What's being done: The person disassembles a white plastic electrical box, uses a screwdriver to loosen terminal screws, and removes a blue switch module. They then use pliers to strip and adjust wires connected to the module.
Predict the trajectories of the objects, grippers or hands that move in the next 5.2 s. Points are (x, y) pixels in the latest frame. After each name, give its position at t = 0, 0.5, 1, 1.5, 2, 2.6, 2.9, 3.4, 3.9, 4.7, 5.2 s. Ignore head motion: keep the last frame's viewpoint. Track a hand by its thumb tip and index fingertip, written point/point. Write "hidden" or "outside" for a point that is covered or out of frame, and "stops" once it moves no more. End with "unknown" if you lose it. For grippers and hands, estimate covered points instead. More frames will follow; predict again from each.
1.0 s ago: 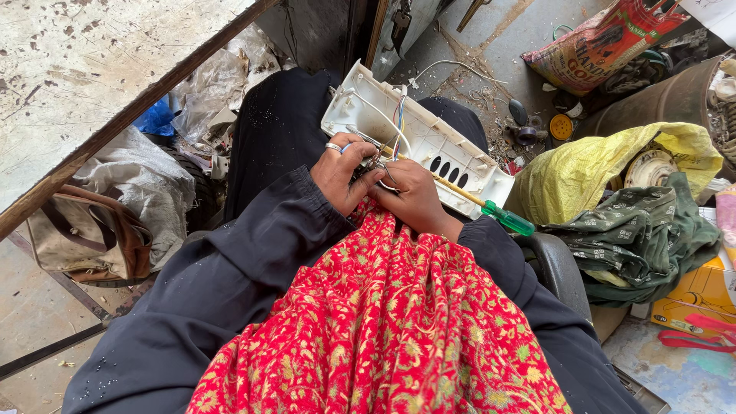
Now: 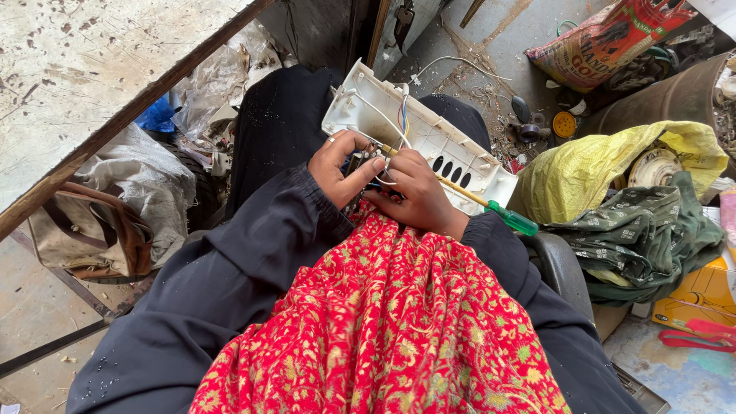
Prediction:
black switch module with blue buttons: (370, 173) (368, 169) (370, 171) (370, 165) (373, 166) (339, 177) (352, 176) (344, 160) hidden hidden (342, 133)
large orange-handled scissors: hidden hidden hidden hidden hidden hidden hidden hidden outside outside (139, 73)
left hand: (380, 163)/(367, 153) (383, 169)/(370, 153) (383, 173)/(372, 154) (379, 160)/(369, 143) (370, 150)/(359, 136) (340, 136)/(348, 132) (354, 133)/(360, 135) (341, 113)/(345, 113) (346, 91)/(357, 97) (345, 108)/(356, 110) (333, 93)/(344, 88)
right hand: (367, 199)/(378, 181) (375, 190)/(382, 184) (369, 197)/(377, 182) (367, 185)/(378, 181) (367, 183)/(379, 176) (425, 177)/(402, 151) (471, 147)/(470, 140) (418, 162)/(426, 150) (114, 194)/(96, 161) outside (266, 102)/(287, 36)

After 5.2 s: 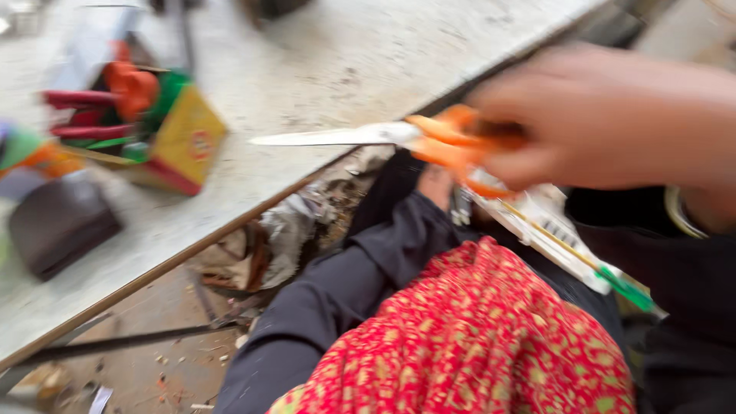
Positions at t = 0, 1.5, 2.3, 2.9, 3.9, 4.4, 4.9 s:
black switch module with blue buttons: (460, 201) (509, 241) (512, 248) (514, 248) (492, 219) (488, 212) (491, 212)
large orange-handled scissors: (408, 138) (540, 272) (541, 273) (543, 268) (567, 278) (565, 168) (497, 54)
left hand: (462, 169)/(470, 167) (502, 224)/(503, 207) (515, 236)/(516, 214) (518, 229)/(530, 213) (482, 199)/(496, 185) (491, 211)/(485, 187) (487, 206)/(483, 187)
right hand: (492, 170)/(510, 134) (533, 313)/(550, 299) (532, 312)/(545, 302) (542, 302)/(546, 296) (559, 302)/(557, 297) (587, 222)/(589, 202) (496, 82)/(518, 46)

